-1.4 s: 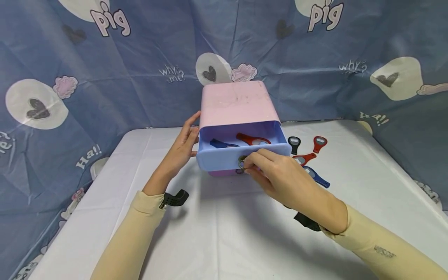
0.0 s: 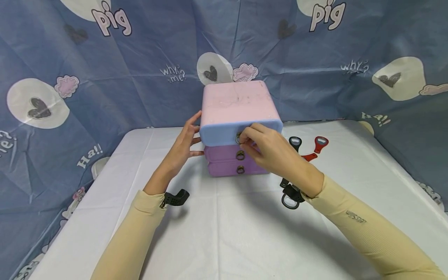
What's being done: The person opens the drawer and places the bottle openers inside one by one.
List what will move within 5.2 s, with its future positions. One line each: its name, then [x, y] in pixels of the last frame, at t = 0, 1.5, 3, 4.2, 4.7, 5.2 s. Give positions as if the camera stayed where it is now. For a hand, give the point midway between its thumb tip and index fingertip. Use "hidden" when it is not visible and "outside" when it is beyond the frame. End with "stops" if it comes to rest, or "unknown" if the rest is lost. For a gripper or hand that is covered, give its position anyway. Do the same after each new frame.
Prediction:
purple drawer: [238, 153] [240, 152] [241, 152] [242, 173] stops
right hand: [238, 146] [235, 166] [238, 164] [242, 203] [242, 208] [255, 208]

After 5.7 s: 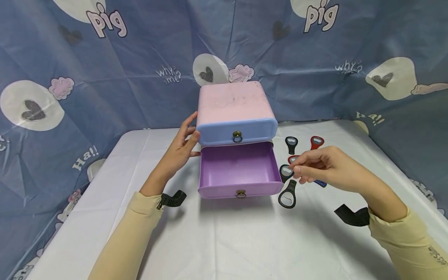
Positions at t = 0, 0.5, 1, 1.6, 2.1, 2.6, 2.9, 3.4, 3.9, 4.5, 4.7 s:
blue bottle opener: [316, 180] [316, 180] [316, 180] [311, 175] [313, 175] [317, 176] [319, 170] [314, 161] [286, 155] [257, 157] [249, 156]
right hand: [288, 173] [300, 161] [303, 169] [301, 174] [305, 173] [311, 171] [312, 165] [308, 156] [279, 149] [250, 149] [243, 151]

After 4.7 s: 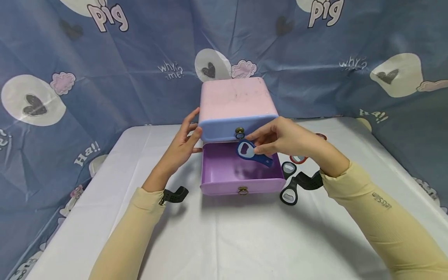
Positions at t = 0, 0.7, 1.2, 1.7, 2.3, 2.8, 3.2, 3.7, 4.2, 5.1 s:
blue bottle opener: [253, 153] [242, 159] [229, 163] [226, 170] [226, 178] stops
right hand: [246, 148] [231, 153] [218, 159] [214, 167] [214, 162] [225, 154] [238, 142] [259, 128] [287, 111] [320, 123]

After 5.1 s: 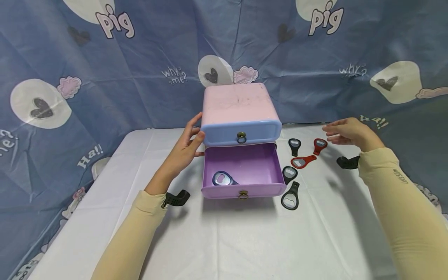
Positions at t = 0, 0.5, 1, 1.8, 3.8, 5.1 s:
red bottle opener: [319, 145] [319, 145] [319, 146] [319, 146] hidden [319, 135]

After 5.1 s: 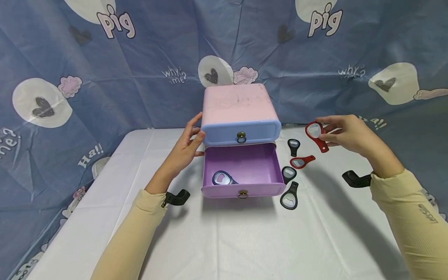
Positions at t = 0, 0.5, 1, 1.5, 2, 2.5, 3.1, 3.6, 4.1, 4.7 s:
red bottle opener: [317, 135] [306, 133] [295, 131] [294, 135] [275, 145] [254, 155] [245, 163] [243, 170] [236, 176] [236, 176]
right hand: [312, 130] [301, 128] [291, 127] [288, 131] [269, 141] [248, 152] [237, 159] [233, 167] [231, 166] [239, 153]

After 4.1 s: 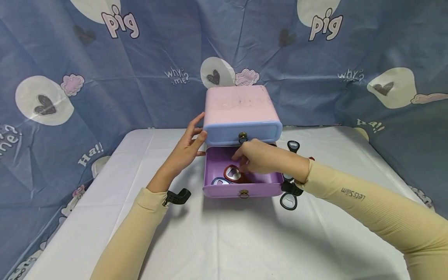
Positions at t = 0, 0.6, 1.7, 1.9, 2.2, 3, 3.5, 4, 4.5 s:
right hand: [233, 166] [240, 153] [283, 120] [287, 121] [294, 129] [296, 155] [296, 163] [298, 165] [301, 165]

